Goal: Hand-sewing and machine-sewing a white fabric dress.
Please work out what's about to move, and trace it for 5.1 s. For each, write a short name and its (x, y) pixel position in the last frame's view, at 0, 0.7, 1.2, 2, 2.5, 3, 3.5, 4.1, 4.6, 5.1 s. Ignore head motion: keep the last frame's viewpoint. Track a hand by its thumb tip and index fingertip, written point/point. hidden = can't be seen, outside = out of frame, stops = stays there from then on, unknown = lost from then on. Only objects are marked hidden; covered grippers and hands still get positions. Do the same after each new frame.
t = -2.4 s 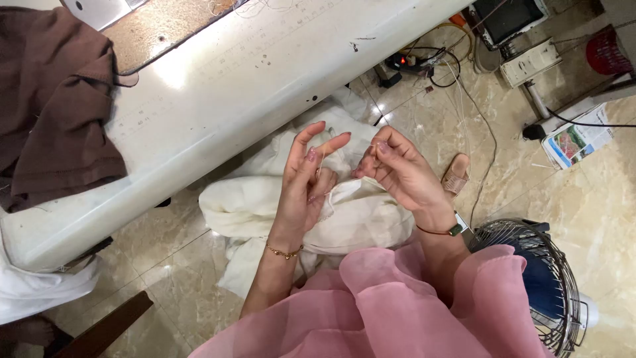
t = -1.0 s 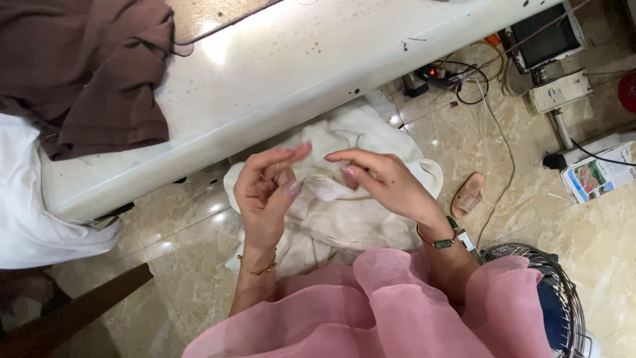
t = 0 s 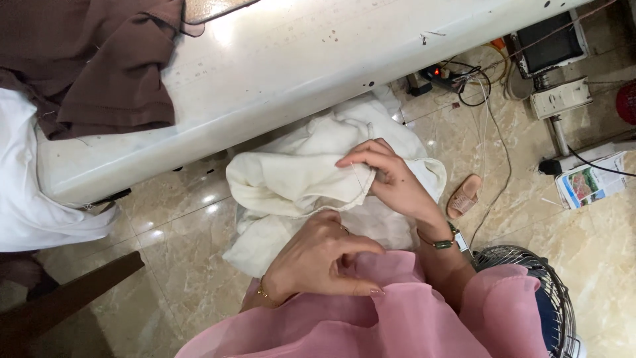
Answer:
white fabric dress: (323, 189) (334, 192) (325, 191) (333, 191) stops
sewing needle with white thread: hidden (385, 150) (409, 146) (366, 153) (335, 158) (400, 125) (460, 114) (329, 169) (344, 156) (406, 121)
left hand: (376, 297)/(379, 259) (263, 235)/(303, 191) (241, 203)/(276, 165) (322, 171)/(283, 122) (325, 173)/(277, 118) (309, 168)/(300, 137) (321, 172)/(265, 118) (327, 178)/(289, 123) (319, 173)/(291, 126) (313, 172)/(275, 131)
right hand: (368, 183)/(341, 166) (399, 140)/(391, 148) (428, 134)/(422, 136) (386, 145)/(386, 126) (343, 161)/(343, 160) (417, 122)/(418, 126) (476, 109)/(475, 110) (338, 174)/(340, 171) (359, 158)/(352, 154) (424, 118)/(423, 112)

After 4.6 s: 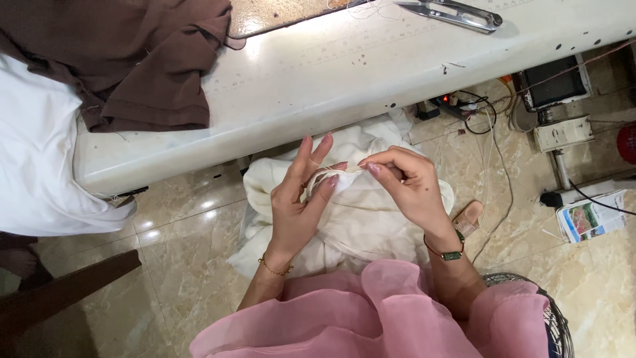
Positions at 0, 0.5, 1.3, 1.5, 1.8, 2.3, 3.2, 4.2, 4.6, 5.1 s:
sewing needle with white thread: (358, 166) (420, 136) (346, 166) (350, 158) (347, 163) (355, 153) (353, 166) (376, 156) (391, 148) (352, 176)
left hand: (334, 180)/(312, 133) (328, 179)/(297, 136) (345, 187)/(341, 144) (342, 184)/(339, 153) (343, 174)/(326, 141) (341, 170)/(340, 169) (343, 171)/(341, 167) (358, 188)/(359, 183) (344, 171)/(343, 172) (339, 167)/(339, 168)
right hand: (372, 168)/(365, 164) (437, 134)/(436, 129) (351, 171)/(351, 170) (356, 166)/(354, 165) (352, 175)/(352, 170) (373, 156)/(352, 150) (349, 181)/(353, 176) (387, 136)/(380, 153) (361, 171)/(345, 158) (358, 179)/(364, 181)

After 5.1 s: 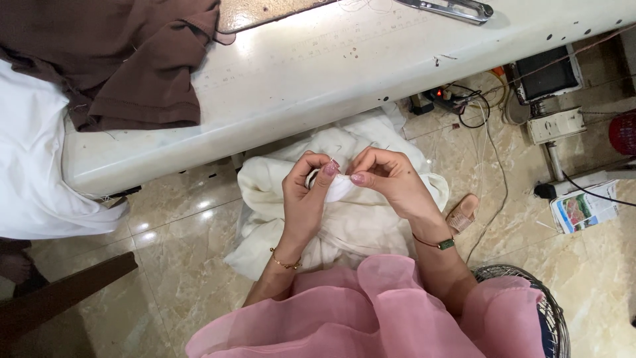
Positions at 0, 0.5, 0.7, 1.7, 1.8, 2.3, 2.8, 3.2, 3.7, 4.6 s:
sewing needle with white thread: (348, 175) (409, 135) (420, 134) (357, 175) (363, 169) (360, 183) (366, 173) (372, 162) (351, 181) hidden
left hand: (334, 167)/(334, 168) (321, 163)/(325, 166) (326, 164)/(328, 168) (335, 171)/(338, 161) (334, 172)/(338, 162) (331, 170)/(336, 161) (333, 171)/(333, 158) (334, 176)/(336, 164) (334, 171)/(339, 161) (310, 165)/(315, 167)
right hand: (354, 178)/(360, 180) (420, 130)/(416, 136) (436, 126)/(432, 132) (358, 176)/(362, 179) (366, 165)/(364, 173) (367, 184)/(363, 179) (375, 172)/(376, 170) (375, 161)/(376, 159) (356, 188)/(355, 177) (394, 165)/(389, 158)

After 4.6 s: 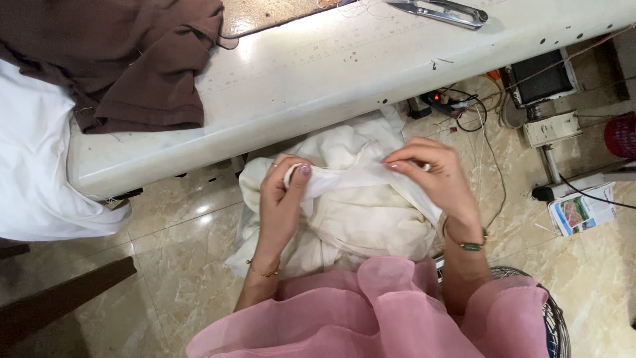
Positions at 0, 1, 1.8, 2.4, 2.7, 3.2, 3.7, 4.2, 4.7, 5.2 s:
white fabric dress: (343, 199) (331, 196) (324, 206) (325, 205) (327, 200) (326, 197) (329, 195) stops
sewing needle with white thread: hidden hidden hidden hidden hidden hidden hidden hidden (365, 174) (353, 181)
left hand: (309, 167)/(313, 170) (292, 207)/(288, 187) (274, 183)/(288, 183) (303, 198)/(304, 181) (305, 224)/(293, 216) (314, 194)/(326, 200) (323, 185)/(325, 179) (324, 185)/(323, 177) (328, 185)/(321, 175) (332, 184)/(322, 174)
right hand: (391, 169)/(386, 162) (372, 154)/(367, 151) (342, 168)/(347, 171) (365, 165)/(372, 160) (394, 156)/(400, 167) (411, 173)/(412, 185) (383, 162)/(389, 150) (361, 181)/(359, 164) (378, 171)/(375, 162) (367, 183)/(369, 177)

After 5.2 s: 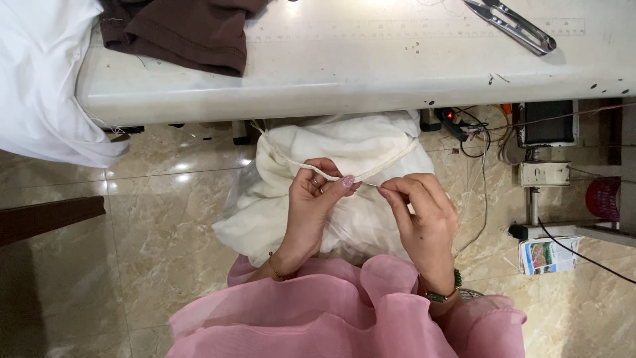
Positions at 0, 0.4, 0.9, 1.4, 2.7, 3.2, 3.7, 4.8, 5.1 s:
white fabric dress: (340, 187) (341, 187) (341, 186) (342, 184) (349, 190) (342, 195) (341, 196) (349, 196) (350, 197)
sewing needle with white thread: (371, 184) (370, 183) (371, 181) (367, 179) (365, 171) (358, 169) (355, 173) (348, 180) (353, 179)
left hand: (346, 181)/(337, 168) (346, 180)/(338, 168) (348, 181)/(338, 169) (353, 182)/(340, 172) (349, 175)/(332, 170) (339, 169)/(323, 164) (340, 176)/(326, 167) (343, 173)/(329, 165) (347, 175)/(334, 167)
right hand: (384, 189)/(389, 184) (386, 190)/(388, 182) (387, 189)/(388, 180) (382, 191)/(379, 178) (377, 181)/(377, 174) (373, 191)/(391, 169) (347, 177)/(348, 165) (352, 182)/(352, 182) (352, 182)/(357, 170)

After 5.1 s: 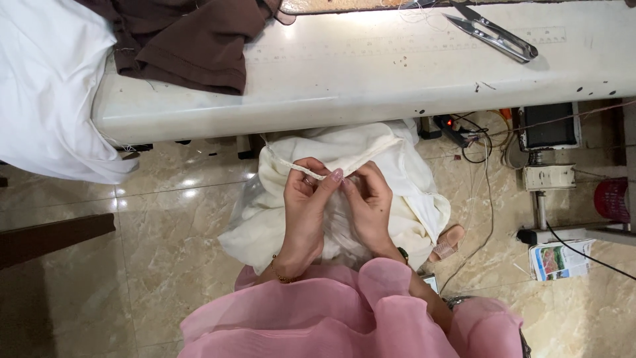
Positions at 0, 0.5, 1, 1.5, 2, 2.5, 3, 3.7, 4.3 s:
white fabric dress: (341, 196) (340, 196) (328, 197) (328, 197) (322, 197) (319, 194) (323, 191) (333, 192) (335, 191)
sewing needle with white thread: (344, 179) (359, 186) (472, 167) (489, 158) hidden hidden hidden hidden hidden
left hand: (336, 175)/(324, 168) (320, 167)/(307, 161) (313, 165)/(299, 162) (305, 163)/(292, 161) (313, 164)/(300, 163) (319, 186)/(309, 175) (322, 191)/(321, 186) (339, 186)/(341, 168) (338, 178)/(338, 167)
right hand: (344, 182)/(348, 170) (361, 192)/(358, 189) (489, 171)/(486, 168) (495, 162)/(488, 168) (416, 158)/(422, 147) (333, 160)/(334, 152) (342, 159)/(342, 153) (346, 175)/(348, 163) (347, 187)/(355, 165)

